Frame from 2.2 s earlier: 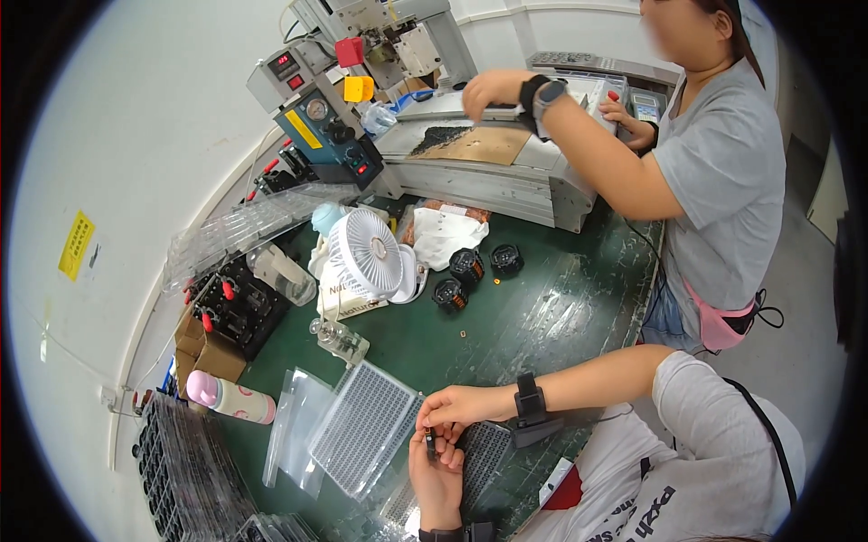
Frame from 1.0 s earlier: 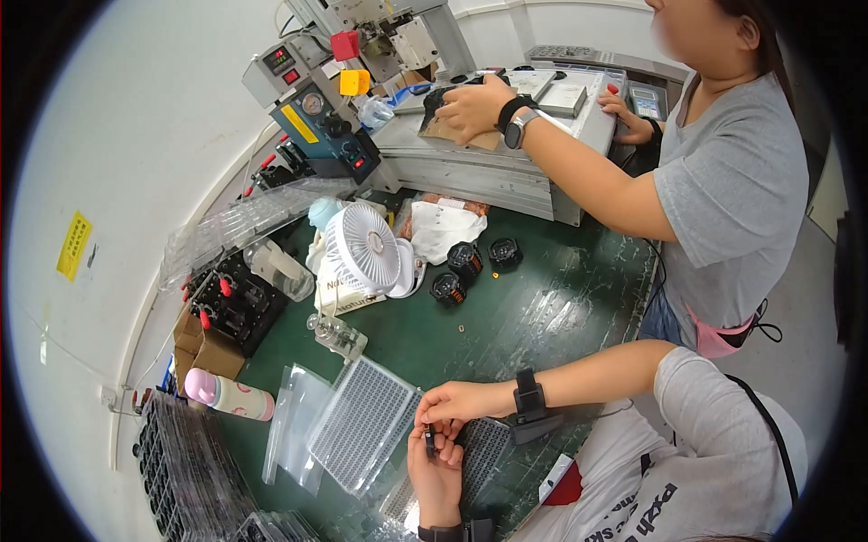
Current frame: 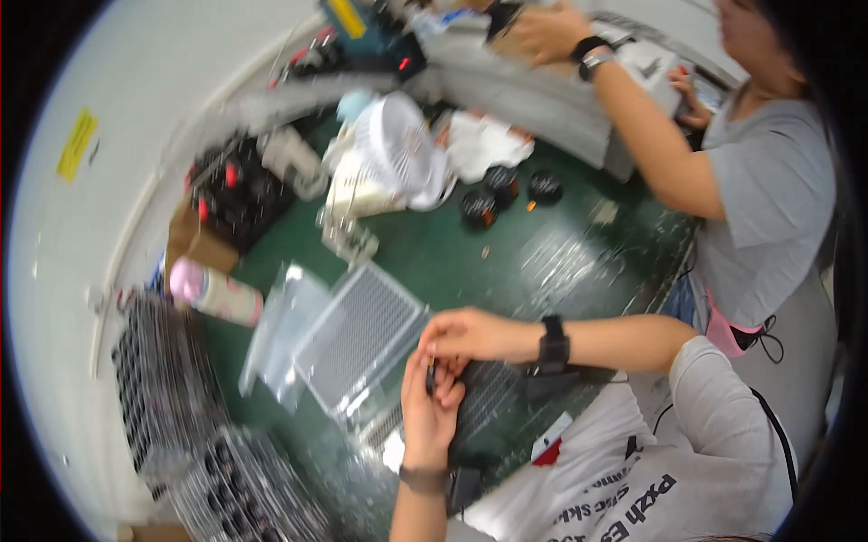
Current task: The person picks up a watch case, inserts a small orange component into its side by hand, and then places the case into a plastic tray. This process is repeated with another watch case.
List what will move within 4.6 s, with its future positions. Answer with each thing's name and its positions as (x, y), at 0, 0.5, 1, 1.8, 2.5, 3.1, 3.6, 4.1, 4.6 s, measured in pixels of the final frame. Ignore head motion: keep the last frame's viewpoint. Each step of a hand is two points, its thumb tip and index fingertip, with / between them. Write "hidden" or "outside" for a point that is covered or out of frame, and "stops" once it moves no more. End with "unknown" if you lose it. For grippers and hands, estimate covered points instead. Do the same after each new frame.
black watch case with orange button: (431, 377) (433, 386) (434, 384) (442, 392) (350, 422) (191, 475) (194, 477) stops
left hand: (420, 358)/(430, 346) (427, 369)/(440, 344) (421, 362)/(436, 344) (426, 365)/(441, 351) (336, 418)/(323, 404) (187, 474)/(178, 467) (201, 454)/(196, 433) unknown
right hand: (430, 344)/(423, 350) (443, 382)/(429, 367) (449, 387)/(435, 364) (451, 397)/(434, 372) (437, 331)/(419, 314) (441, 332)/(436, 333) (439, 346)/(434, 345) (435, 362)/(432, 362) (441, 365)/(438, 365)

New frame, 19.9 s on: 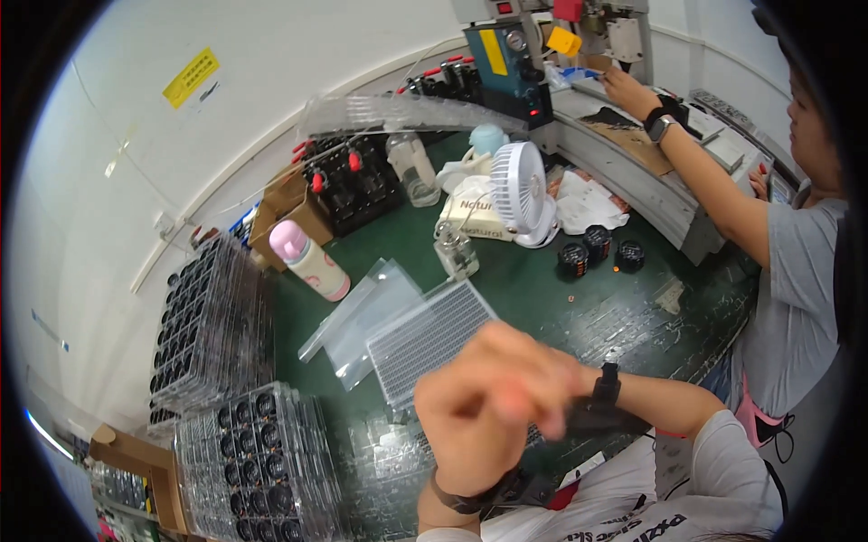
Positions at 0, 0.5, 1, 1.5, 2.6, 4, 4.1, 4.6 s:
black watch case with orange button: hidden hidden hidden hidden hidden (632, 342) (642, 334) (590, 370)
left hand: (496, 431)/(562, 415) (476, 367)/(540, 400) outside outside (676, 424)/(692, 418) (642, 345)/(619, 335) (646, 341)/(628, 322) (600, 364)/(577, 339)
right hand: (511, 384)/(503, 380) (511, 383)/(500, 377) (509, 384)/(502, 384) (512, 385)/(505, 385) (500, 385)/(494, 385) (492, 393)/(488, 394) (492, 392)/(488, 392) (533, 362)/(522, 345)

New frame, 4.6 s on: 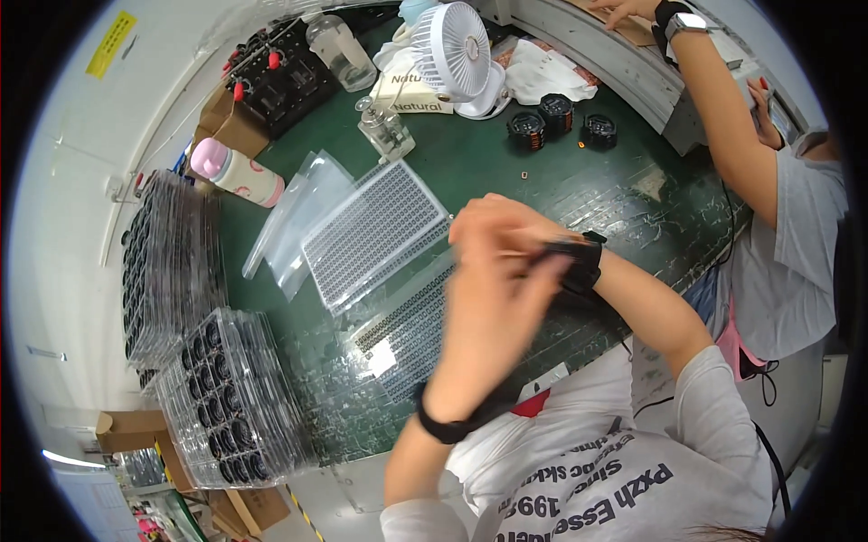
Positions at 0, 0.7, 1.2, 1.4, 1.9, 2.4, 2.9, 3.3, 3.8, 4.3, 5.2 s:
black watch case with orange button: (540, 264) (435, 269) (437, 268) (438, 268) (429, 271) (435, 284) (439, 286) (440, 286) (440, 285) (440, 286) (433, 286)
left hand: (552, 256)/(519, 223) (423, 262)/(424, 249) (427, 262)/(429, 246) (426, 263)/(428, 247) (414, 260)/(420, 247) (428, 266)/(441, 251) (432, 266)/(444, 254) (433, 267)/(445, 254) (433, 267)/(445, 253) (433, 267)/(445, 254) (425, 266)/(436, 252)
right hand: (478, 251)/(465, 231) (486, 280)/(478, 258) (486, 271)/(483, 262) (487, 272)/(483, 262) (488, 275)/(487, 270) (460, 268)/(455, 264) (461, 278)/(457, 272) (464, 279)/(457, 271) (465, 279)/(458, 272) (463, 280)/(457, 273) (461, 287)/(475, 266)

